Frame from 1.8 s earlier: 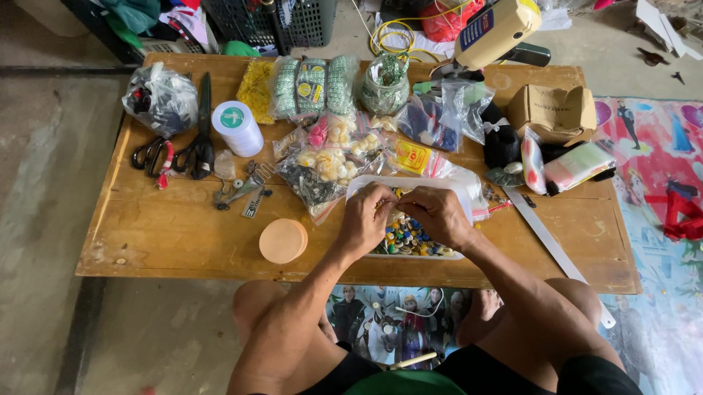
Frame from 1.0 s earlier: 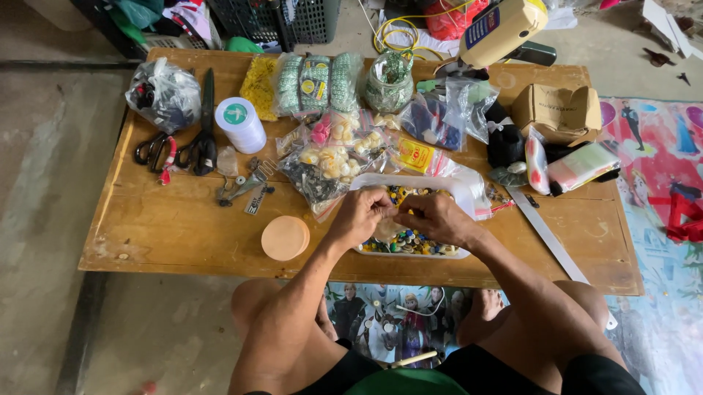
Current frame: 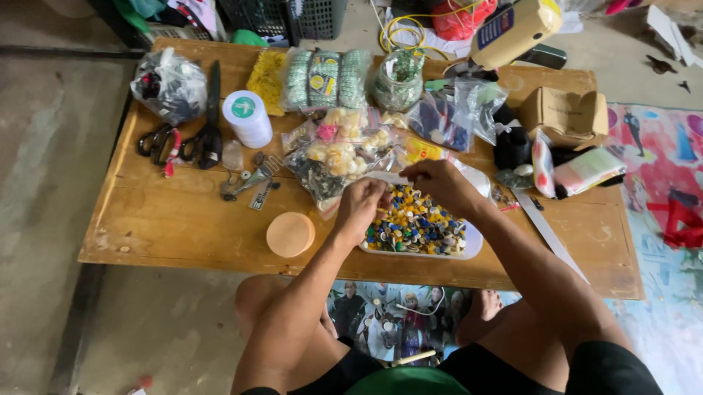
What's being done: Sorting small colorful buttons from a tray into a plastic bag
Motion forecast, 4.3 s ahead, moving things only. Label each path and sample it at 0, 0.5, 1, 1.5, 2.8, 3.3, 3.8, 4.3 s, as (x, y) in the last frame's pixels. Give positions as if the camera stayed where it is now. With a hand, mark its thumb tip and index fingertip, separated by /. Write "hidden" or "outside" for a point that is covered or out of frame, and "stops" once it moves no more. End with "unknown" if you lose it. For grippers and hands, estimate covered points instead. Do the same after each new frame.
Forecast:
left hand: (383, 182)/(390, 187) (390, 188)/(395, 189) (382, 188)/(388, 188) (385, 189)/(391, 189) (382, 190)/(387, 190) (384, 191)/(388, 191) (370, 182)/(375, 182) (375, 183)/(380, 184)
right hand: (417, 182)/(406, 176) (428, 206)/(426, 202) (427, 206)/(426, 203) (439, 216)/(434, 216) (436, 218)/(426, 217) (428, 219)/(417, 219) (424, 227)/(422, 230) (428, 226)/(426, 226)

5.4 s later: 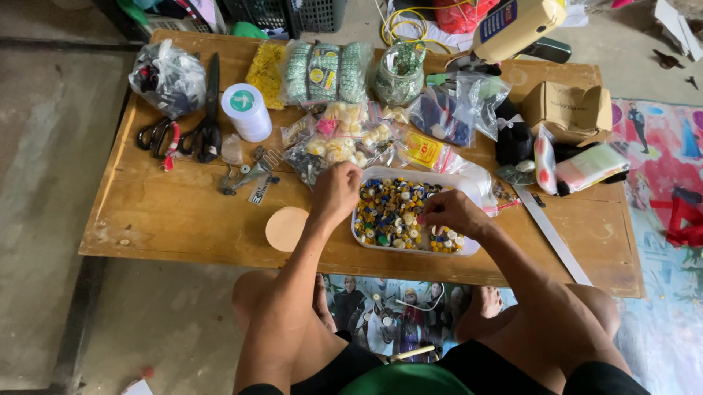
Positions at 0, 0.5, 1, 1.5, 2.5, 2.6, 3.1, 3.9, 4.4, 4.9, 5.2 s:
small bag of pink buttons: (326, 126) (326, 126) (328, 126) (353, 148) (355, 164) (361, 162) (358, 172) (363, 161) (365, 162) (365, 158) (379, 166)
left hand: (359, 177)/(363, 178) (334, 154)/(334, 142) (324, 143)/(322, 128) (342, 152)/(343, 152) (355, 163)/(360, 140) (352, 170)/(356, 145) (351, 149)/(361, 153) (388, 174)/(375, 140) (376, 162)/(377, 152) (366, 159)/(366, 150) (375, 160)/(376, 159)
right hand: (423, 221)/(421, 219) (424, 230)/(418, 227) (437, 213)/(428, 207) (416, 226)/(391, 234) (420, 212)/(402, 218) (432, 207)/(410, 207) (427, 198)/(408, 198) (426, 219)/(398, 218) (429, 215)/(401, 219) (420, 216)/(384, 209) (447, 241)/(436, 255)

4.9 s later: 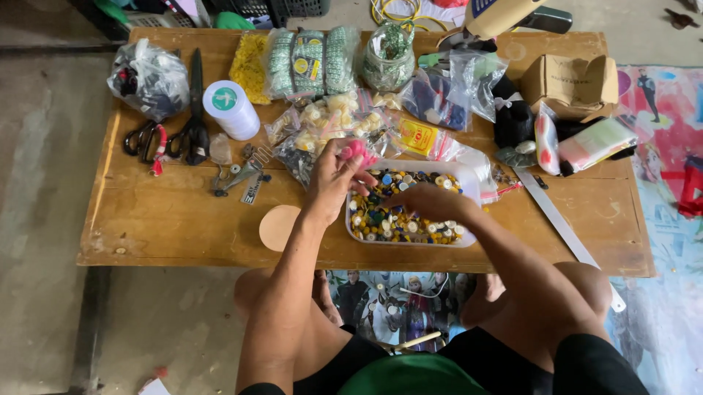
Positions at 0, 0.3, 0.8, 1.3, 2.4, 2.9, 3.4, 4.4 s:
small bag of pink buttons: (356, 154) (371, 162) (405, 184) (412, 174) (411, 193) (415, 192) (414, 193) (407, 188)
left hand: (359, 153)/(359, 143) (369, 153)/(370, 152) (400, 171)/(394, 178) (393, 175)/(376, 157) (400, 197)/(403, 202) (429, 221)/(413, 163) (417, 202)/(418, 182) (431, 203)/(418, 176)
right hand: (421, 207)/(383, 201) (450, 230)/(439, 245) (425, 186)/(420, 188) (425, 185)/(425, 183) (416, 186)/(420, 194) (416, 186)/(422, 190) (421, 180)/(432, 191) (426, 186)/(425, 181)

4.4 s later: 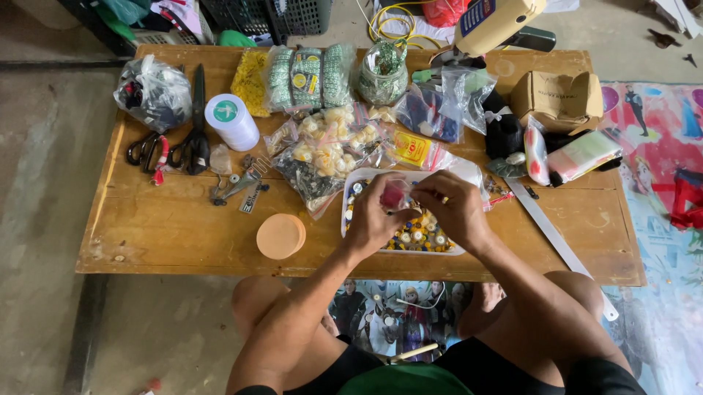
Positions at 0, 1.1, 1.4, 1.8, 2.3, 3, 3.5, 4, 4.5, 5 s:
small bag of pink buttons: (394, 195) (391, 214) (385, 216) (373, 209) (320, 123) (322, 117) stops
small clear zip bag: hidden hidden hidden hidden hidden hidden hidden (482, 197) (482, 157) (414, 197)
left hand: (420, 210)/(407, 185) (391, 213)/(388, 215) (387, 206)/(383, 208) (379, 199)/(376, 201) (326, 166)/(328, 165) (364, 177)/(364, 178) (358, 179)/(355, 180) (372, 187)/(369, 189) (387, 188)/(392, 176) (409, 208)/(417, 205)
right hand: (415, 194)/(414, 189) (401, 214)/(399, 211) (398, 208)/(397, 206) (386, 201)/(382, 197) (343, 111)/(344, 108) (432, 195)/(433, 192) (422, 203)/(417, 194) (474, 197)/(483, 198) (485, 170)/(486, 178) (412, 190)/(423, 214)

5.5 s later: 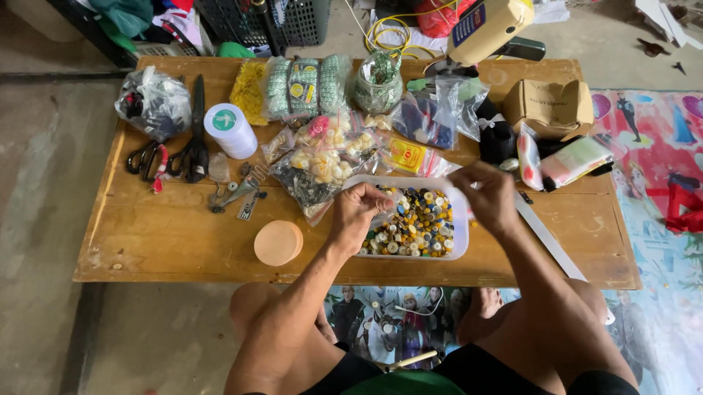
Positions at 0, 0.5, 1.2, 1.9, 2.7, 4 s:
small clear zip bag: (383, 208) (398, 216) (398, 212) (398, 219) (395, 210) (385, 206)
left hand: (397, 200)/(390, 202) (409, 214)/(396, 211) (413, 218)/(417, 212) (409, 241)/(416, 210) (410, 220)/(414, 205) (405, 218)/(398, 198)
right hand: (449, 179)/(449, 176) (402, 225)/(402, 217) (409, 212)/(405, 209) (403, 219)/(399, 220) (401, 215)/(395, 208) (433, 220)/(431, 222)

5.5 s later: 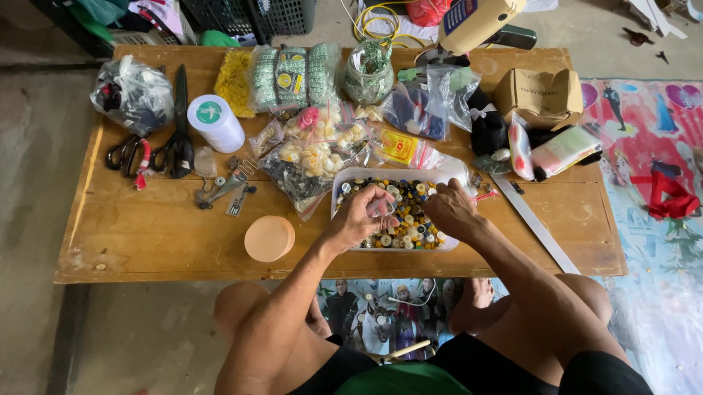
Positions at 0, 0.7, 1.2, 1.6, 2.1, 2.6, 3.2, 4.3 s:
small clear zip bag: (380, 207) (391, 208) (372, 197) (374, 200) (390, 207) (368, 190) (367, 196) (388, 213)
left hand: (399, 223)/(394, 202) (410, 227)/(407, 207) (393, 213)/(384, 185) (397, 218)/(393, 193) (409, 227)/(406, 205) (386, 208)/(380, 185) (388, 214)/(382, 187) (404, 235)/(401, 212)
right hand: (441, 216)/(436, 216) (411, 204)/(407, 197) (414, 221)/(407, 219) (415, 230)/(413, 231) (409, 201)/(407, 195) (412, 231)/(409, 230) (398, 232)/(390, 233) (407, 211)/(403, 206)

